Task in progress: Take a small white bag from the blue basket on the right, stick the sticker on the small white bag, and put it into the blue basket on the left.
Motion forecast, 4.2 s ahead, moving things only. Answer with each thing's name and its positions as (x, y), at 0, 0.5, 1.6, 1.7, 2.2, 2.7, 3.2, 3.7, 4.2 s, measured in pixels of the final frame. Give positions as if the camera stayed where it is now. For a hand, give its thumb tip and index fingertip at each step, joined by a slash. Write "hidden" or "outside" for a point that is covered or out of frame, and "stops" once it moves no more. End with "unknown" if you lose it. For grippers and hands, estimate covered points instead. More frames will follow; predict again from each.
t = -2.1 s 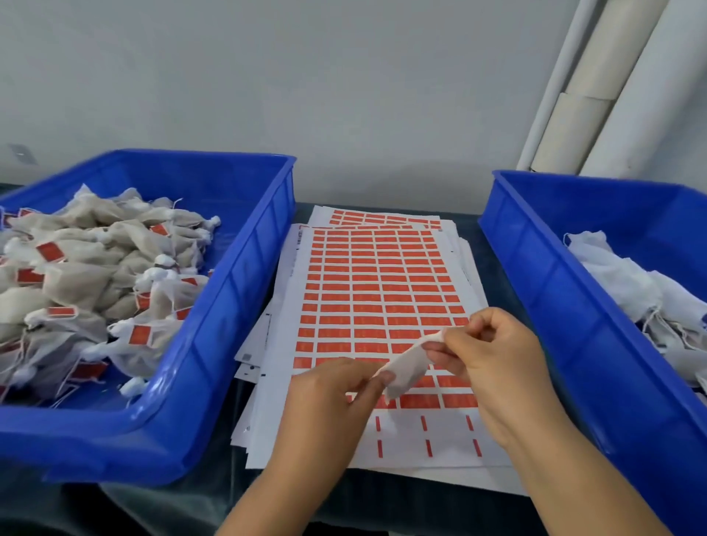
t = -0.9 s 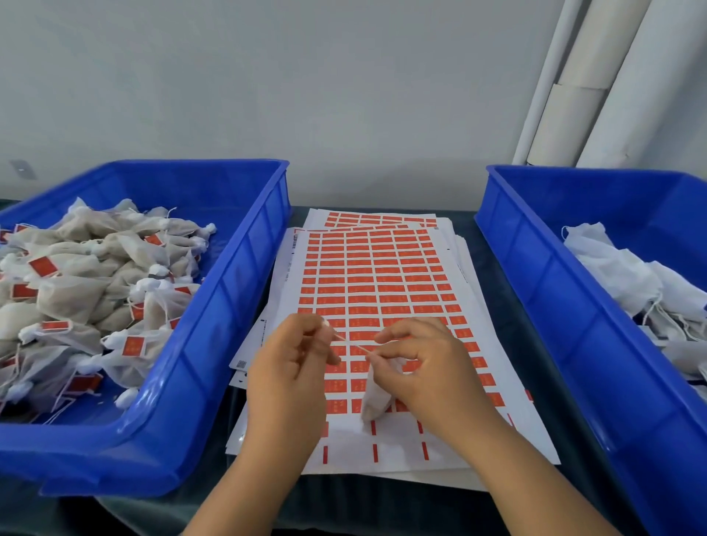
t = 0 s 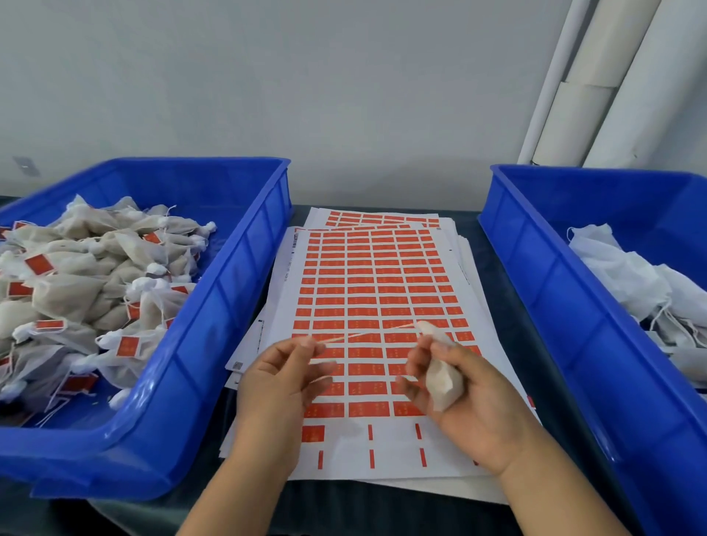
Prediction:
small white drawstring bag: (442, 374) (412, 388) (413, 374) (414, 375) (408, 378) (417, 372) (408, 394) (421, 384) (418, 387)
left hand: (306, 334)/(316, 337) (415, 361)/(418, 369) (384, 333)/(387, 320) (398, 346)/(396, 327) (390, 337)/(397, 344) (404, 375)/(397, 352) (388, 350)/(392, 353) (413, 381)/(416, 359) (408, 368)/(405, 347)
right hand: (427, 344)/(413, 338) (379, 378)/(373, 391) (393, 356)/(401, 359) (393, 357)/(400, 360) (383, 369)/(392, 362) (402, 354)/(399, 353) (395, 368)/(375, 357) (409, 359)/(390, 363) (403, 363)/(381, 358)

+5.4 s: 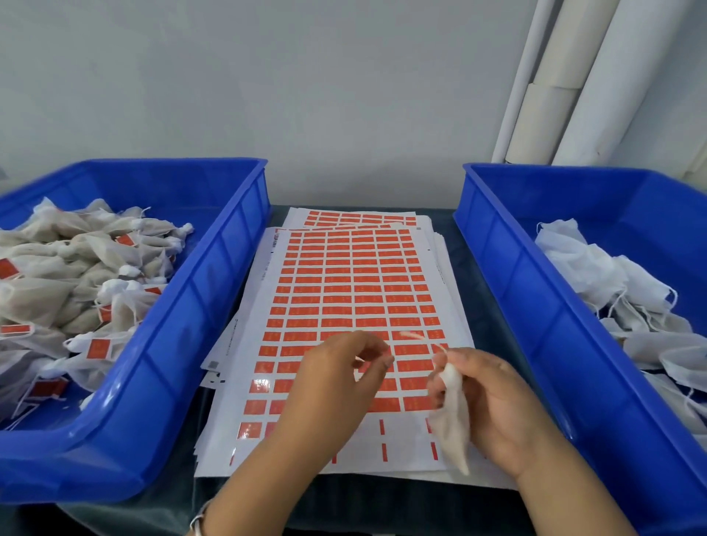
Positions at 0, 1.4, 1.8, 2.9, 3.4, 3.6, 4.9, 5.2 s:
small white drawstring bag: (451, 420) (351, 444) (338, 455) (314, 420) (321, 416) (330, 422) stops
red sticker: (258, 430) (258, 430) (258, 430) (226, 419) (290, 343) (318, 340) (344, 357) (346, 361)
left hand: (395, 355)/(395, 346) (303, 442)/(291, 389) (300, 422)/(302, 395) (218, 388)/(229, 394) (290, 325)/(307, 331) (314, 321)/(336, 326) (333, 330)/(355, 342) (345, 330)/(362, 338)
right hand: (438, 353)/(426, 367) (323, 375)/(314, 380) (311, 389)/(294, 396) (314, 365)/(307, 363) (332, 340)/(332, 345) (352, 335)/(342, 335) (364, 335)/(365, 343) (363, 333)/(366, 343)

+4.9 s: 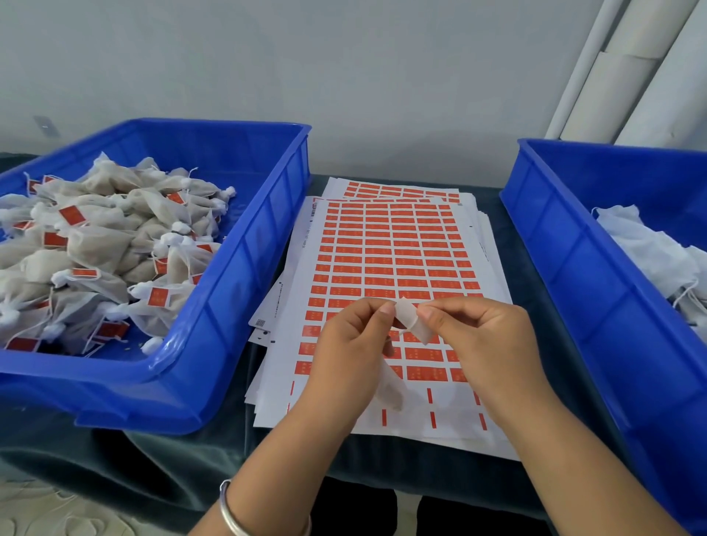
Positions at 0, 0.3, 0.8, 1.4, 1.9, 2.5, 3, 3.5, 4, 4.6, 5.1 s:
small white drawstring bag: (389, 387) (389, 381) hidden hidden (376, 355) (123, 305) hidden hidden hidden hidden hidden
small white drawstring bag: hidden hidden hidden hidden hidden hidden hidden hidden hidden outside (444, 371)
red sticker: (411, 318) (418, 321) (426, 337) (423, 337) (379, 274) (116, 212) hidden hidden hidden hidden hidden
left hand: (386, 296)/(409, 310) (404, 295)/(420, 304) (430, 337)/(434, 323) (420, 327)/(430, 323) (381, 270)/(383, 273) (123, 207)/(113, 226) (391, 313)/(409, 297) (507, 396)/(490, 344) (505, 397)/(490, 345) (523, 358)/(521, 336) (493, 341)/(477, 319)
right hand: (419, 303)/(421, 310) (420, 300)/(424, 310) (426, 311)/(416, 310) (404, 339)/(426, 288) (398, 302)/(418, 258) (386, 322)/(364, 306) (456, 282)/(437, 279) outside/(689, 261) (683, 299)/(696, 314) outside (459, 325)/(466, 323)

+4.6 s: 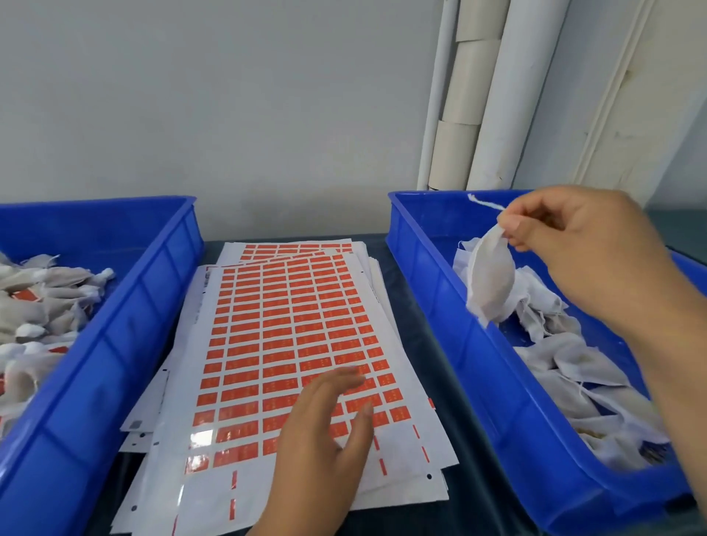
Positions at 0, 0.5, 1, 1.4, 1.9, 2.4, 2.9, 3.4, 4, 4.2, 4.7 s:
small white drawstring bag: (489, 276) (306, 441) (301, 444) (305, 457) (312, 420) (352, 405) (324, 419) (330, 408) (338, 412) stops
left hand: (388, 404)/(381, 384) (337, 404)/(336, 379) (325, 386)/(320, 401) (319, 389)/(326, 402) (283, 355)/(296, 361) (269, 400)/(276, 412) (316, 382)/(318, 387) (304, 375)/(314, 386) (304, 375)/(318, 388) (310, 386)/(327, 391) (329, 407)/(325, 403)
right hand: (497, 211)/(495, 224) (323, 388)/(322, 387) (340, 354)/(334, 336) (344, 344)/(347, 327) (294, 415)/(288, 438) (336, 393)/(326, 375) (297, 428)/(292, 427) (301, 412)/(309, 411) (317, 407)/(316, 369) (312, 405)/(310, 384) (320, 393)/(319, 398)

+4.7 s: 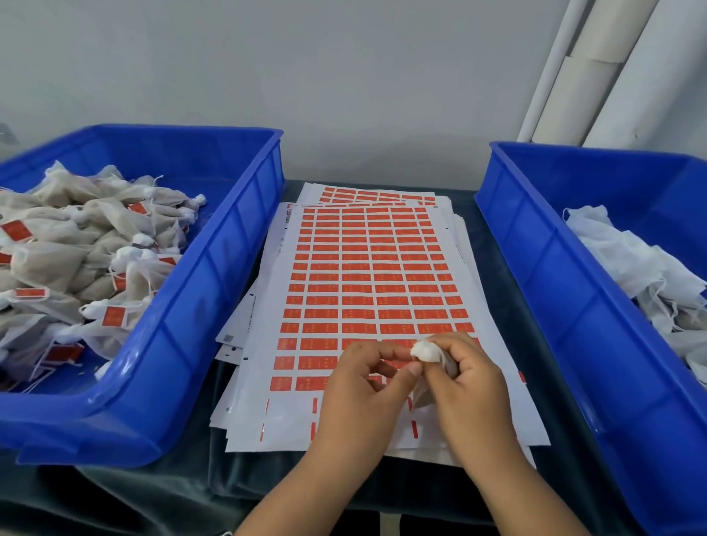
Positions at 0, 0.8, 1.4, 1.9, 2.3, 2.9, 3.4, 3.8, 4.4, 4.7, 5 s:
small white drawstring bag: (432, 365) (430, 387) (428, 396) (392, 390) (451, 392) (532, 411) (547, 418) (533, 422) (531, 426) (531, 428) (540, 423)
left hand: (420, 359)/(419, 355) (421, 366)/(420, 355) (386, 334)/(389, 332) (395, 311)/(402, 314) (401, 309)/(405, 305) (467, 369)/(454, 340) (499, 398)/(467, 342) (498, 398)/(477, 350) (491, 394)/(483, 378) (485, 405)/(477, 392) (506, 414)/(489, 377)
right hand: (411, 344)/(413, 349) (415, 346)/(400, 329) (403, 369)/(394, 342) (416, 327)/(383, 336) (445, 331)/(436, 333) (518, 347)/(524, 369) (539, 357)/(549, 368) (517, 364)/(524, 374) (508, 366)/(515, 378) (508, 366)/(515, 378) (526, 362)/(531, 372)

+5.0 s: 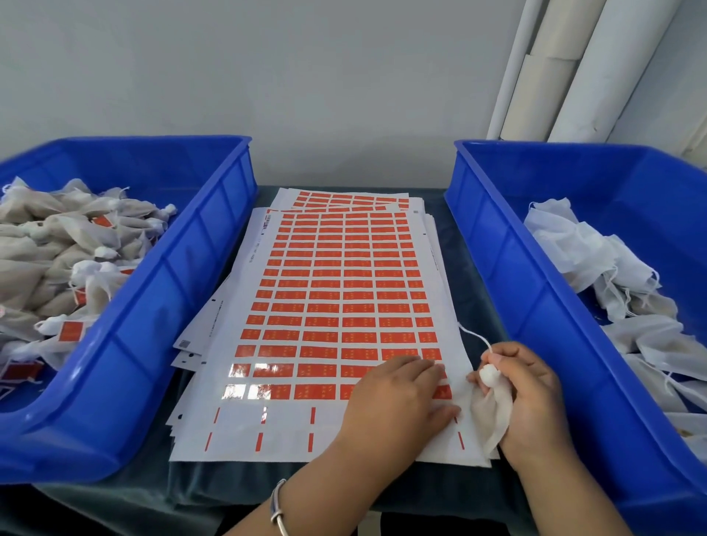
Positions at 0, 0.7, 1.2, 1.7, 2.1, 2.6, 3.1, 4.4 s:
small white drawstring bag: (492, 411) (489, 435) (485, 441) (484, 443) (484, 440) (490, 423) (490, 423) (364, 403)
red sticker: (442, 392) (429, 368) (429, 372) (427, 371) (417, 365) (389, 351) (383, 356) (362, 325)
sheet of red stickers: (334, 308) (322, 307) (325, 308) (324, 310) (324, 309) (321, 308) stops
left hand: (463, 405)/(449, 370) (432, 377)/(425, 368) (439, 389)/(432, 370) (438, 380)/(435, 370) (426, 360)/(424, 364) (394, 340)/(393, 352) (380, 334)/(379, 337) (343, 303)/(358, 311)
right hand: (482, 353)/(483, 362) (446, 364)/(450, 342) (444, 369)/(456, 348) (443, 370)/(456, 350) (452, 371)/(467, 337) (486, 343)/(498, 324) (493, 379)/(471, 333) (362, 361)/(356, 351)

